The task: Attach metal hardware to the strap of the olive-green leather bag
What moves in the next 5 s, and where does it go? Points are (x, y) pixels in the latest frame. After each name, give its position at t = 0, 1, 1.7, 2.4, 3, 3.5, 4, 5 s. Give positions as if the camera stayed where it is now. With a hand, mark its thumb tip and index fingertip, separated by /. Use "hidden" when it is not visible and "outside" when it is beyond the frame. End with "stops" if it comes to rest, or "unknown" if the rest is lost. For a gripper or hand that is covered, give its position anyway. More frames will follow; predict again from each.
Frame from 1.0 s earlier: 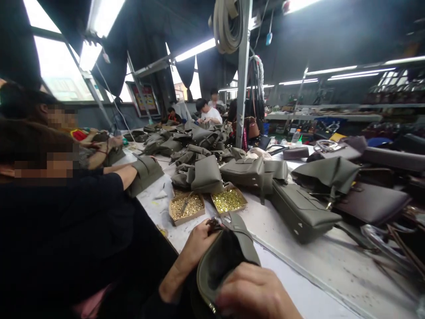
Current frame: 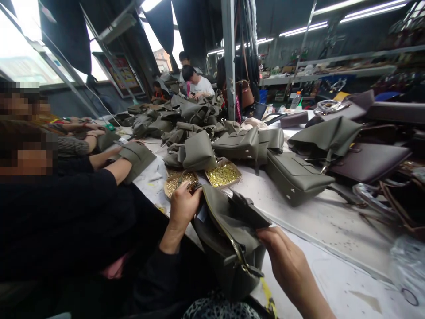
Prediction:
olive-green leather bag: (229, 244) (228, 239) (231, 245) (231, 249) (237, 243) (236, 245) (237, 246) (231, 248)
left hand: (200, 188)/(198, 190) (214, 203)/(211, 201) (213, 223)/(221, 218) (221, 224)/(226, 229) (230, 215)/(232, 225) (232, 215)/(234, 226) (230, 216)/(233, 225) (203, 223)/(215, 211)
right hand: (267, 244)/(257, 243) (228, 213)/(226, 221) (229, 217)/(226, 223) (230, 207)/(227, 210) (236, 211)/(237, 213) (236, 212)/(237, 217) (236, 211)/(238, 218) (230, 215)/(234, 221)

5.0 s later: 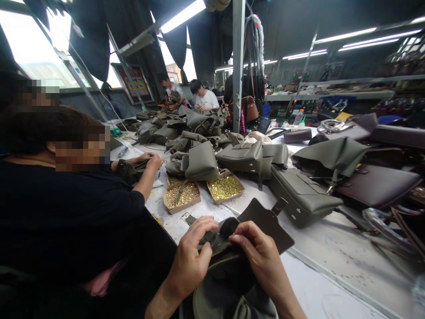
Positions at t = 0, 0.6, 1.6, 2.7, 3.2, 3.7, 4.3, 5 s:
olive-green leather bag: (234, 275) (232, 279) (229, 275) (235, 271) (228, 269) stops
left hand: (204, 241)/(218, 228) (199, 240)/(205, 229) (208, 233)/(209, 236) (214, 218)/(210, 225) (213, 215)/(208, 224) (215, 221)/(211, 228) (213, 221)/(212, 229) (216, 221)/(214, 230)
right hand: (234, 235)/(238, 242) (229, 240)/(228, 244) (228, 229)/(227, 231) (232, 225)/(232, 229) (222, 237)/(215, 245) (221, 232)/(214, 236) (218, 228)/(219, 234) (220, 230)/(220, 232)

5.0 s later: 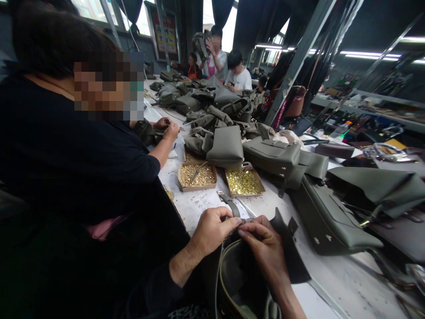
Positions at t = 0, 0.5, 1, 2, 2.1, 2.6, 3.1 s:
olive-green leather bag: (246, 275) (247, 275) (242, 266) (240, 256) (240, 253) (240, 240) (244, 242)
left hand: (240, 220)/(234, 227) (239, 218)/(234, 225) (238, 217)/(233, 225) (233, 227)/(235, 231) (233, 225)/(236, 229) (229, 221)/(230, 224) (222, 232)/(229, 232)
right hand: (241, 230)/(240, 232) (242, 226)/(251, 230) (241, 224)/(246, 231) (244, 227)/(251, 231) (245, 226)/(251, 230) (235, 229)/(235, 236) (232, 234)/(234, 241)

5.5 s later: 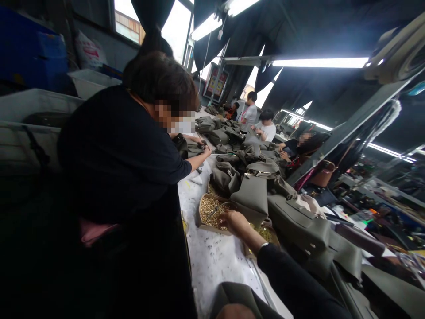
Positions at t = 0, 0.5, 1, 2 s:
right hand: (219, 224)/(220, 219) (224, 216)/(221, 221) (255, 199)/(252, 200) outside

